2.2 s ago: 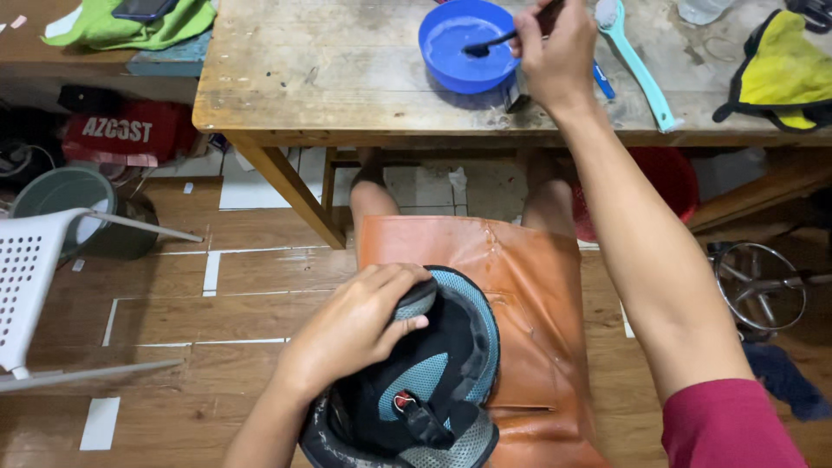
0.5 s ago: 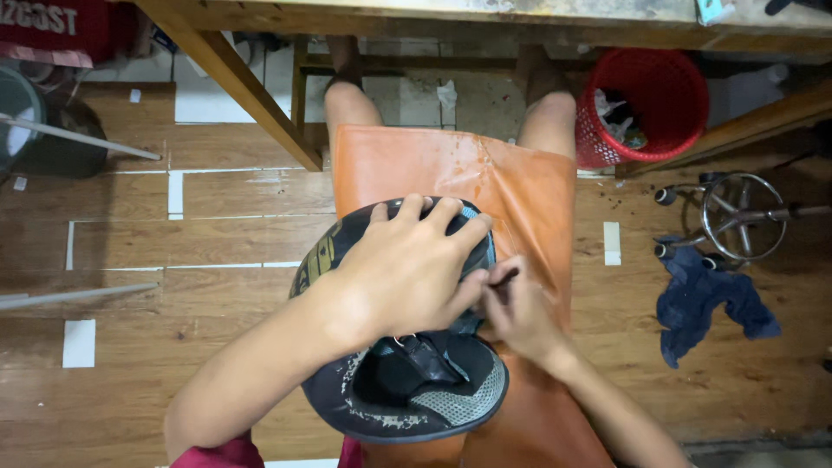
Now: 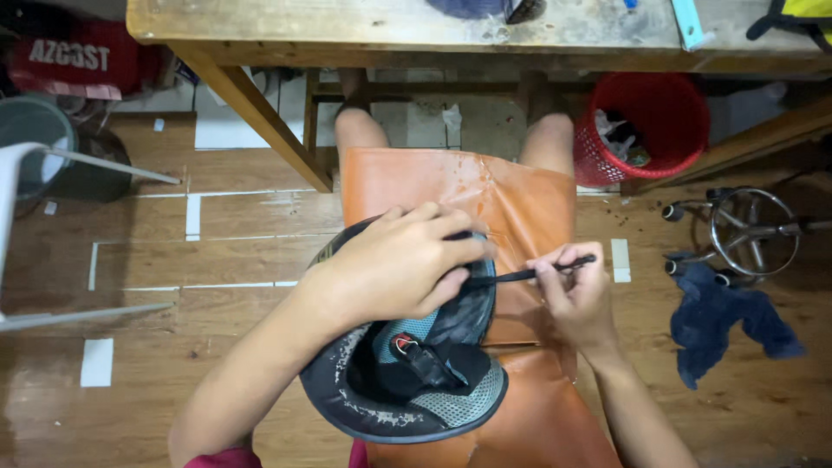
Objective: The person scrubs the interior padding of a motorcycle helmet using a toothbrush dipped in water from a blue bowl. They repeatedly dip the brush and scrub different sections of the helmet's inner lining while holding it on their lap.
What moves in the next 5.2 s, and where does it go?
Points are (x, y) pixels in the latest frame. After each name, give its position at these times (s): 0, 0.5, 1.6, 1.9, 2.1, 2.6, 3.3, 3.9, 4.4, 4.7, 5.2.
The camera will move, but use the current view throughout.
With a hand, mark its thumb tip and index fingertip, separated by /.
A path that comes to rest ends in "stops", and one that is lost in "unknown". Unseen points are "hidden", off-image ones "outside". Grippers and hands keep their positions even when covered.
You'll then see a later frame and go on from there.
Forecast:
black motorcycle helmet: (403, 328) (414, 322) (433, 313) (429, 311) stops
black toothbrush: (526, 273) (485, 280) (512, 255) (507, 256) (518, 253) (500, 258) (525, 246) (519, 273) (551, 264) (533, 257) (513, 254)
left hand: (462, 280)/(491, 256) (456, 281)/(465, 273) (448, 276)/(463, 266) (448, 277)/(463, 261) (452, 274)/(469, 255) (460, 275)/(478, 251) (457, 271)/(476, 249) (468, 276)/(481, 260) (464, 271)/(476, 254) (460, 270)/(474, 255) (452, 275)/(476, 247)
right hand: (543, 264)/(563, 262) (468, 285)/(479, 283) (519, 246)/(523, 244) (508, 244)/(517, 246) (526, 242)/(539, 242) (484, 264)/(496, 257) (527, 240)/(544, 240) (523, 262)/(540, 259) (566, 247)/(582, 239) (536, 246)/(554, 232) (498, 262)/(507, 253)

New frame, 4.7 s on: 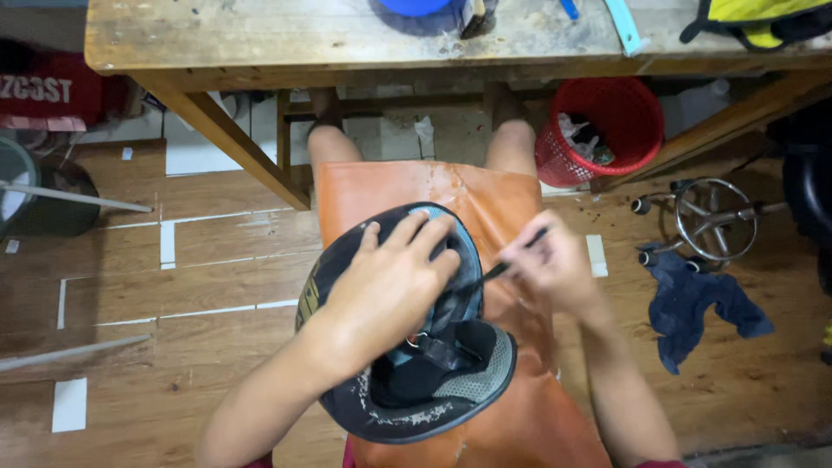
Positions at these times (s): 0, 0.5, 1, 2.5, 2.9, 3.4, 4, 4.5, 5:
black toothbrush: (507, 263) (488, 261) (486, 224) (490, 250) (491, 239) (482, 242) (481, 256) (469, 248) (472, 230)
left hand: (436, 279)/(449, 264) (429, 285)/(450, 256) (392, 273)/(414, 212) (409, 270)/(430, 213) (412, 271)/(435, 215) (420, 266)/(441, 217) (419, 267)/(438, 218) stops
right hand: (510, 252)/(525, 237) (475, 270)/(482, 260) (473, 225)/(475, 224) (491, 244)/(507, 244) (497, 234)/(513, 238) (485, 236)/(498, 238) (484, 253)/(490, 246) (470, 237)/(479, 240) (464, 232)/(475, 232)

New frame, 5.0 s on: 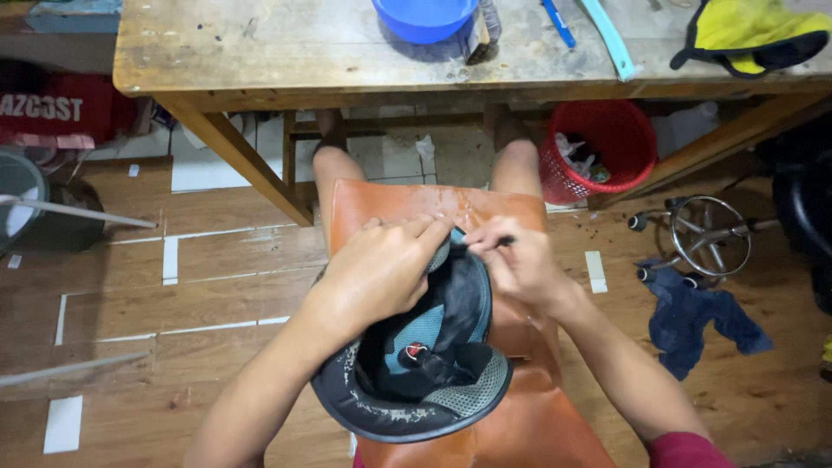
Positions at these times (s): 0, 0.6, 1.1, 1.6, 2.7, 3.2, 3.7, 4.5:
black motorcycle helmet: (410, 331) (405, 326) (393, 324) (363, 323) (371, 308) (388, 312) stops
black toothbrush: (478, 244) (473, 259) (458, 230) (570, 84) (549, 130) (454, 249) (456, 237) (444, 259)
left hand: (422, 278)/(445, 230) (415, 272)/(434, 226) (404, 269)/(427, 228) (359, 263)/(401, 218) (391, 213)/(373, 216) (426, 217)/(412, 219) (433, 220)/(418, 219) (431, 229)/(420, 221)
right hand: (471, 246)/(481, 247) (457, 261)/(468, 263) (447, 231)/(460, 235) (556, 60)/(608, 67) (568, 114)/(608, 127) (457, 250)/(461, 254) (459, 246)/(471, 256) (439, 261)/(437, 267)

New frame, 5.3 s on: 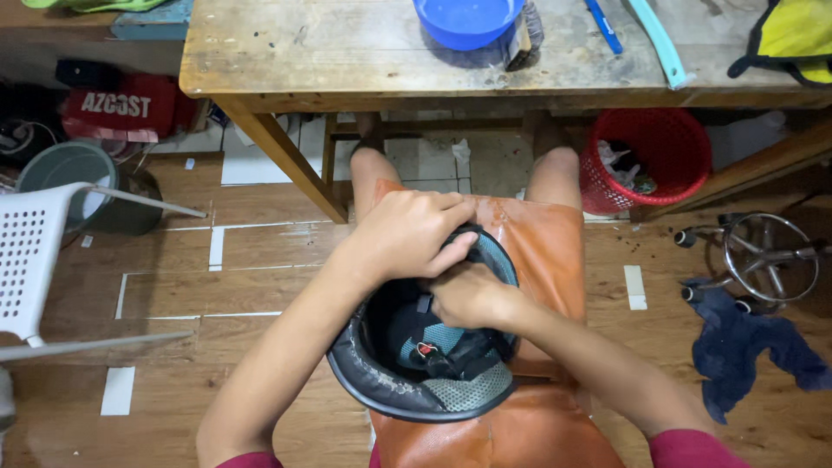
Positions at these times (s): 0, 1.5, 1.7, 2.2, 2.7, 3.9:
black toothbrush: hidden (516, 254) (455, 317) (507, 250) (487, 274) (495, 258)
left hand: (471, 240)/(466, 222) (428, 212)/(461, 187) (439, 205)/(457, 189) (431, 202)/(444, 202) (430, 209)/(451, 201) (452, 208)/(457, 205)
right hand: (435, 301)/(442, 298) (515, 252)/(524, 253) (442, 322)/(450, 324) (497, 245)/(516, 253) (473, 273)/(482, 276) (479, 250)/(494, 258)

